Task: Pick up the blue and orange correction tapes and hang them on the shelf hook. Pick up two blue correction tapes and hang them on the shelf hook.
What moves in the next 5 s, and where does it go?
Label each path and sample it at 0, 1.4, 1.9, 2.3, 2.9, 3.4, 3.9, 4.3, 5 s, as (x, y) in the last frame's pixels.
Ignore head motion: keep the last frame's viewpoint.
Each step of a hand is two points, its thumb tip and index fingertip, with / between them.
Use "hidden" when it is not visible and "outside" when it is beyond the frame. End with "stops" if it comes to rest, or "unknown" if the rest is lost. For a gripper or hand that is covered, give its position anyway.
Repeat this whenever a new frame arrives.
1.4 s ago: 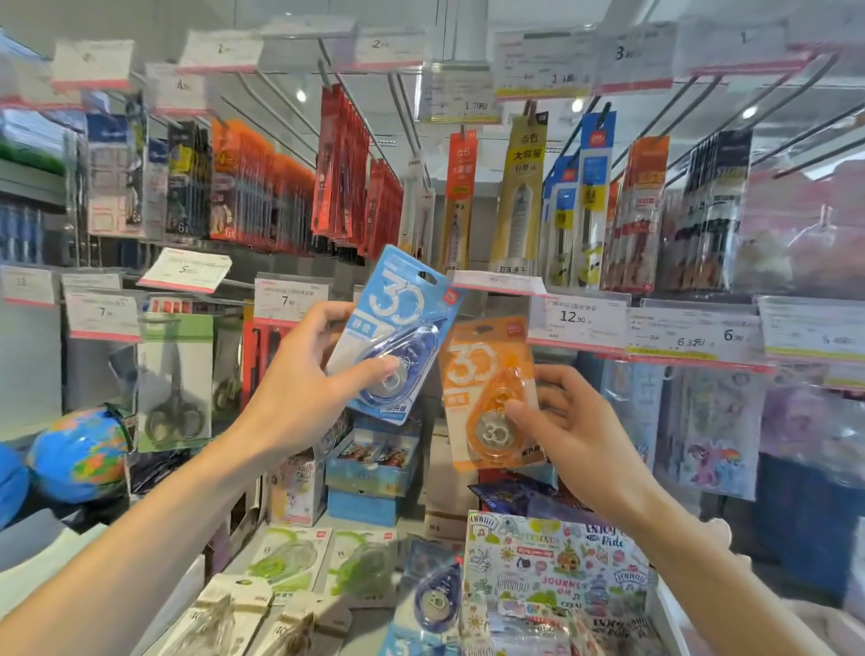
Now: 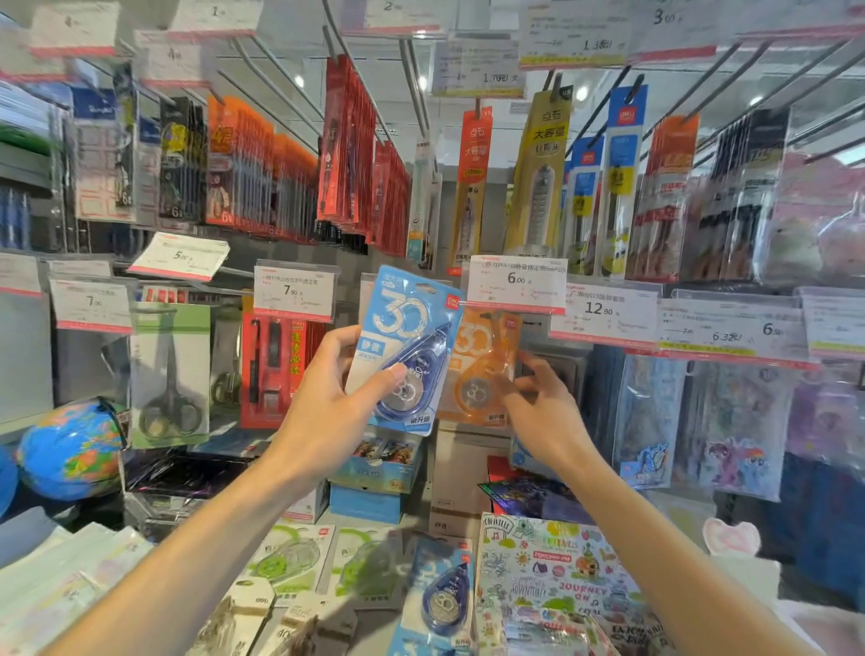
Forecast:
orange correction tape pack: (480, 368) (487, 340) hidden hidden hidden hidden hidden hidden hidden
blue correction tape pack: (404, 349) (524, 412) (497, 382) (491, 383) (493, 380) (484, 366) stops
left hand: (398, 369)/(379, 335) (467, 309)/(480, 259) (463, 282)/(476, 253) (455, 289)/(470, 256) (454, 394)/(455, 354) (457, 378)/(448, 340) (449, 382)/(452, 353) (417, 440)/(421, 424) (272, 515)/(278, 501)
right hand: (500, 374)/(515, 352) (557, 422)/(558, 401) (526, 390)/(531, 374) (518, 385)/(524, 366) (518, 388)/(536, 345) (498, 382)/(506, 341) (508, 383)/(511, 367) (556, 440)/(548, 438) (420, 517)/(414, 511)

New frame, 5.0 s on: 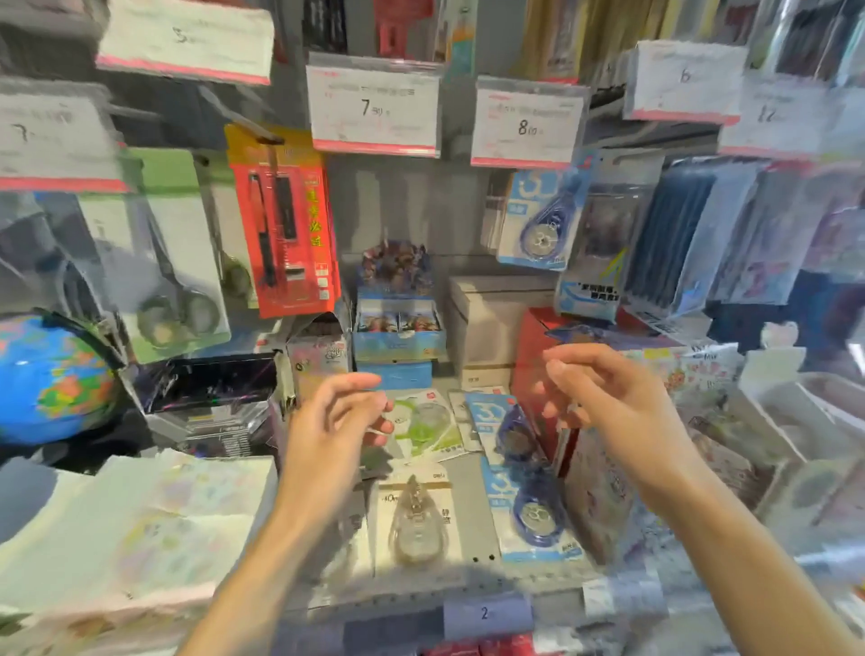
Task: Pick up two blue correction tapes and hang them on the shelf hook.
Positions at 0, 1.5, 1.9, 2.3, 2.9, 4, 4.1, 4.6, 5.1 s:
blue correction tape pack: (503, 430) (479, 417) (442, 432) (420, 447) (385, 432) (484, 311) (523, 306) (606, 262) (609, 196)
blue correction tape pack: (531, 509) (531, 509) (513, 505) (511, 487) (424, 435) (622, 320) (696, 309) (827, 265) outside
left hand: (378, 399)/(381, 384) (460, 421)/(463, 414) (420, 435)/(426, 423) (397, 451)/(391, 405) (401, 417)/(404, 419) (478, 315)/(487, 306) (521, 310)/(521, 297) (622, 279)/(605, 261) (643, 220)/(579, 131)
right hand: (554, 368)/(543, 364) (515, 437)/(511, 416) (501, 507)/(516, 473) (511, 510)/(520, 463) (425, 470)/(449, 404) (616, 342)/(608, 308) (682, 334)/(654, 298) (732, 302)/(732, 264) (737, 256)/(740, 216)

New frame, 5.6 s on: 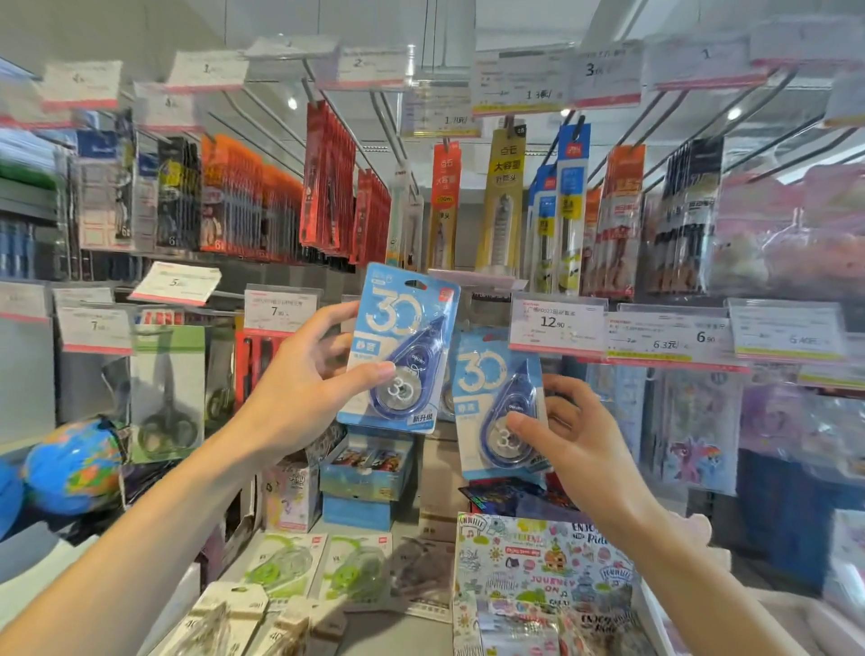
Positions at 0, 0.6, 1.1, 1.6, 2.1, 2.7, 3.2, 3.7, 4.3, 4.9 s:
blue correction tape pack: (397, 348) (392, 348) (383, 365) (381, 373) (425, 404) (480, 415) (478, 401) (464, 386) (462, 387) (463, 378)
blue correction tape pack: (500, 403) (464, 389) (451, 382) (447, 374) (457, 352) (457, 352) hidden hidden hidden hidden
6.00 price tag: (478, 281) (477, 281) (480, 301) (480, 301) (480, 301) (480, 301) (479, 293) (479, 295) (483, 302) (483, 302)
left hand: (390, 371)/(373, 309) (382, 367)/(364, 305) (377, 385)/(357, 328) (373, 395)/(352, 340) (415, 419)/(398, 364) (420, 347)/(423, 304) (425, 304)/(433, 285) (425, 310)/(433, 292) (423, 396)/(417, 371) (436, 383)/(428, 351)
right hand: (512, 415)/(528, 383) (479, 398)/(499, 369) (470, 394)/(504, 349) (468, 382)/(493, 351) (461, 418)/(457, 410) (505, 430)/(508, 411) (504, 414)/(509, 395) (489, 396)/(494, 384) (480, 404)/(506, 353) (471, 390)/(498, 348)

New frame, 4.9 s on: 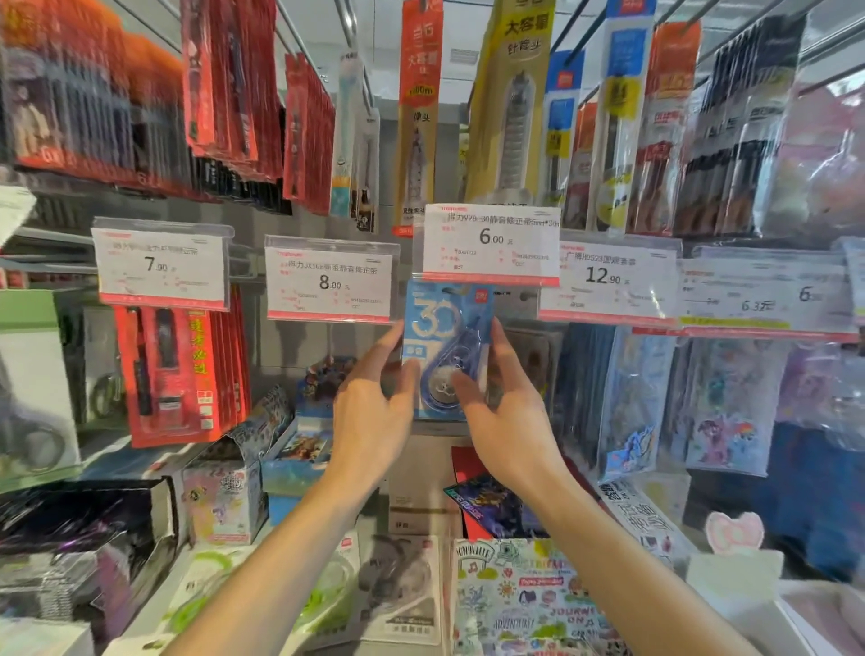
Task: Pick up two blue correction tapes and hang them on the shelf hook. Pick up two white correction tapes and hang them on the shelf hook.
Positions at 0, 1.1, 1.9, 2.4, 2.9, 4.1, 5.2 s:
white correction tape pack: outside outside outside outside outside outside (98, 516)
white correction tape pack: outside outside outside outside outside outside (141, 587)
left hand: (410, 359)/(397, 317) (179, 583)/(185, 579) outside/(102, 621) outside/(132, 626) (124, 645)/(121, 567) outside/(217, 651) (139, 517)/(145, 495)
right hand: (459, 369)/(492, 311) (469, 566)/(463, 557) outside/(249, 652) outside/(197, 638) (226, 602)/(237, 573) outside (265, 583)/(292, 531)

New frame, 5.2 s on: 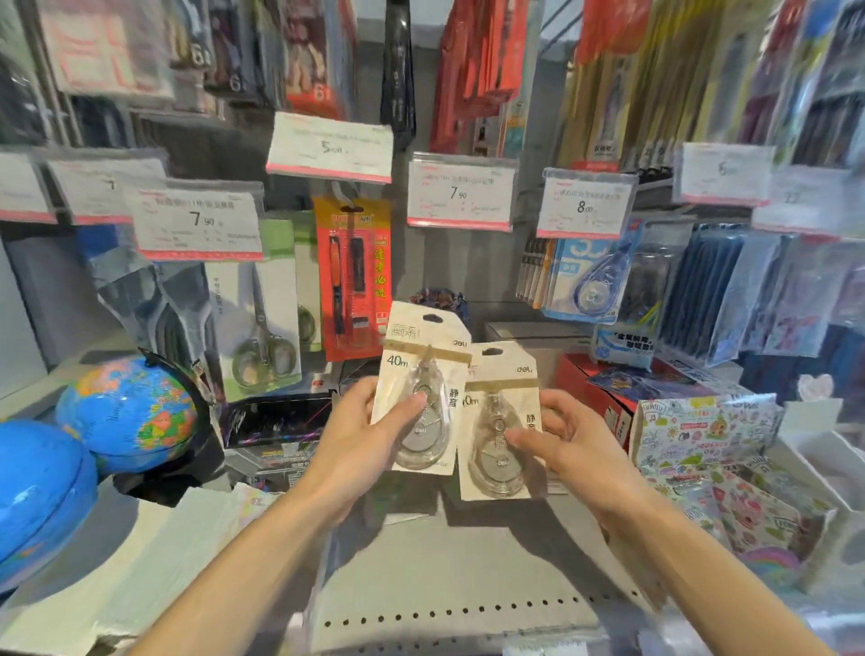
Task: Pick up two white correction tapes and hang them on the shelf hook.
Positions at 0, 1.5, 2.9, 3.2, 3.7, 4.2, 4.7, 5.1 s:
white correction tape pack: (420, 388) (557, 266) (549, 253) (547, 259) (534, 274) (543, 345) (589, 338) (622, 332)
white correction tape pack: (499, 422) (725, 303) (632, 282) (596, 273) (590, 283) (752, 266) stops
8.00 price tag: (584, 207) (616, 176) (603, 169) (587, 182) (584, 207) stops
left hand: (420, 395)/(412, 382) (541, 280)/(514, 260) (524, 266)/(515, 239) (530, 272)/(513, 251) (524, 283)/(496, 259) (522, 344)/(516, 331) (521, 322)/(524, 296) (543, 253)/(570, 191)
right hand: (510, 437)/(514, 405) (656, 314)/(654, 278) (566, 289)/(567, 254) (540, 289)/(550, 255) (541, 287)/(544, 265) (564, 354)/(553, 347) (596, 347)/(584, 332) (630, 339)/(616, 323)

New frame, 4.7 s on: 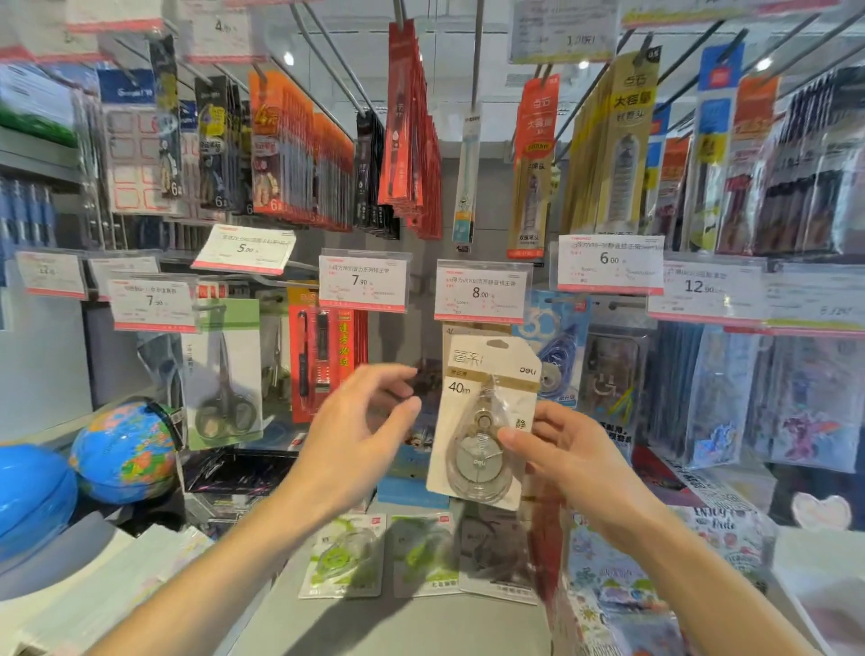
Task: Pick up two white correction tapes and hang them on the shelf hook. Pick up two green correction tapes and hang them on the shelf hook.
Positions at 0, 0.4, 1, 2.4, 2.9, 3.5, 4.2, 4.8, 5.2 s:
white correction tape pack: (484, 421) (522, 417) (484, 379) (472, 379) (469, 367) (465, 364) (473, 349) stops
8.00 price tag: (481, 293) (484, 294) (487, 269) (479, 293) stops
left hand: (411, 399)/(418, 374) (439, 334)/(457, 279) (445, 279)/(455, 267) (450, 373)/(437, 341) (458, 358)/(442, 323) (453, 353)/(433, 318) (415, 387)/(416, 376) (322, 508)/(320, 492) (335, 541)/(330, 525)
right hand: (501, 431)/(497, 415) (541, 426)/(534, 408) (502, 384)/(497, 365) (491, 375)/(502, 358) (486, 371)/(500, 339) (474, 370)/(481, 324) (518, 389)/(518, 379) (443, 511)/(441, 500) (375, 563)/(373, 547)

